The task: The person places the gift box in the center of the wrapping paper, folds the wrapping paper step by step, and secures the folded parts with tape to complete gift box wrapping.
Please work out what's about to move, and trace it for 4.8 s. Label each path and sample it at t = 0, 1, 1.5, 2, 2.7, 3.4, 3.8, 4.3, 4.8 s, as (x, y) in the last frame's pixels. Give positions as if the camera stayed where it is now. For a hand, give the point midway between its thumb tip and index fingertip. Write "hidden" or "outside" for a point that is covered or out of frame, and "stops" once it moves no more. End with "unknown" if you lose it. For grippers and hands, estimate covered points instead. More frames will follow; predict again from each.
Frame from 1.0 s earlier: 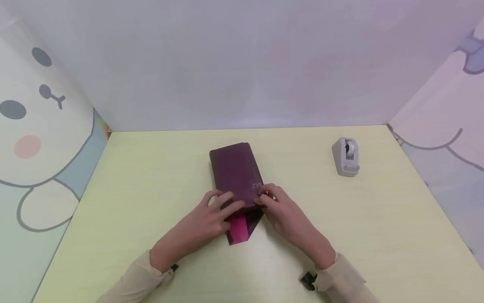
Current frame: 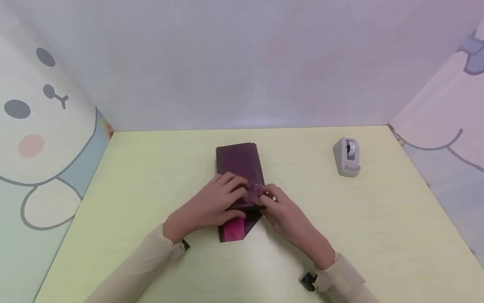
left hand: (245, 209) (256, 257) (258, 241) (252, 238) (213, 221) (212, 229) (213, 233) (216, 208) (232, 203)

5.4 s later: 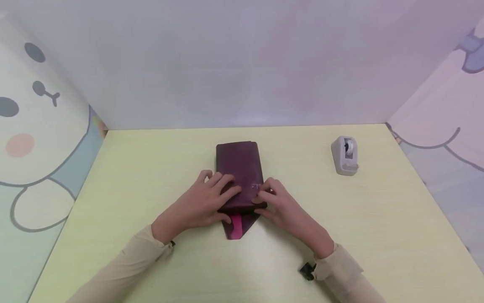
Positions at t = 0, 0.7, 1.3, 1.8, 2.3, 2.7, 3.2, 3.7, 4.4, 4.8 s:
left hand: (235, 207) (232, 224) (238, 211) (242, 205) (246, 206) stops
right hand: (256, 213) (256, 213) (256, 213) (256, 213) (256, 213) (256, 212) (250, 237) (247, 236) (249, 236) (245, 233)

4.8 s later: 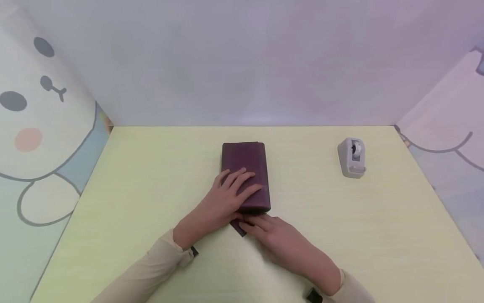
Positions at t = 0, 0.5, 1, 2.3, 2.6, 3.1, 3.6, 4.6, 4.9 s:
left hand: (252, 204) (241, 203) (240, 203) (236, 202) (237, 203) (235, 202) (239, 204) stops
right hand: (249, 234) (248, 230) (246, 227) (246, 228) (246, 228) (246, 227) (241, 229) (243, 215) (241, 212)

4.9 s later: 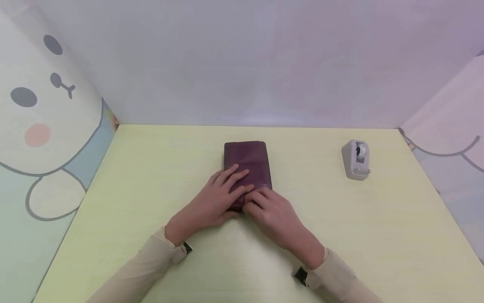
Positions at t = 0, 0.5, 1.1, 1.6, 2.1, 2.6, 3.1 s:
right hand: (245, 211) (261, 202) stops

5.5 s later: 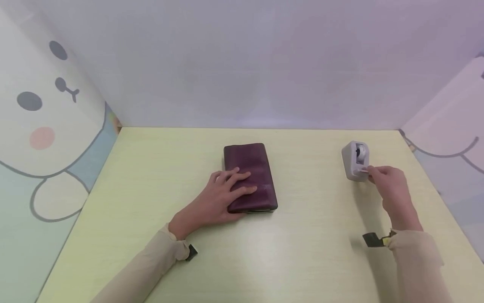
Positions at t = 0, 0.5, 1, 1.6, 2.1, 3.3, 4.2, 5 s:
strip of clear tape: (364, 169) (361, 174) (356, 178) (254, 217) (251, 209) (256, 207) (259, 207) hidden
left hand: (250, 205) (251, 205) (250, 204) (250, 204) (250, 204) (251, 203) (252, 200) (229, 175)
right hand: (374, 171) (368, 182) (357, 181) (258, 235) (251, 221) (261, 216) (269, 213) (275, 186)

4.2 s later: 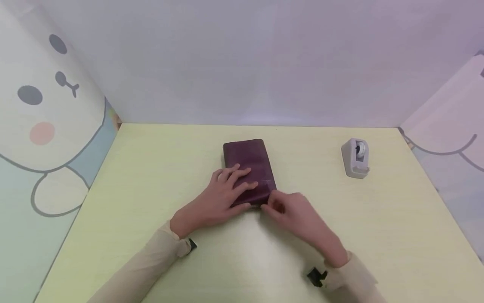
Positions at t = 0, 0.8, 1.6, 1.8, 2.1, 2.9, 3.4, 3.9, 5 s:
gift box in maroon wrapping paper: (249, 173) (252, 174) (256, 209) stops
left hand: (253, 196) (231, 172) (236, 206) (236, 199) (237, 194) (231, 194) (233, 197) (233, 195) (260, 224)
right hand: (270, 209) (276, 183) (278, 221) (280, 209) (277, 196) (275, 192) (278, 195) stops

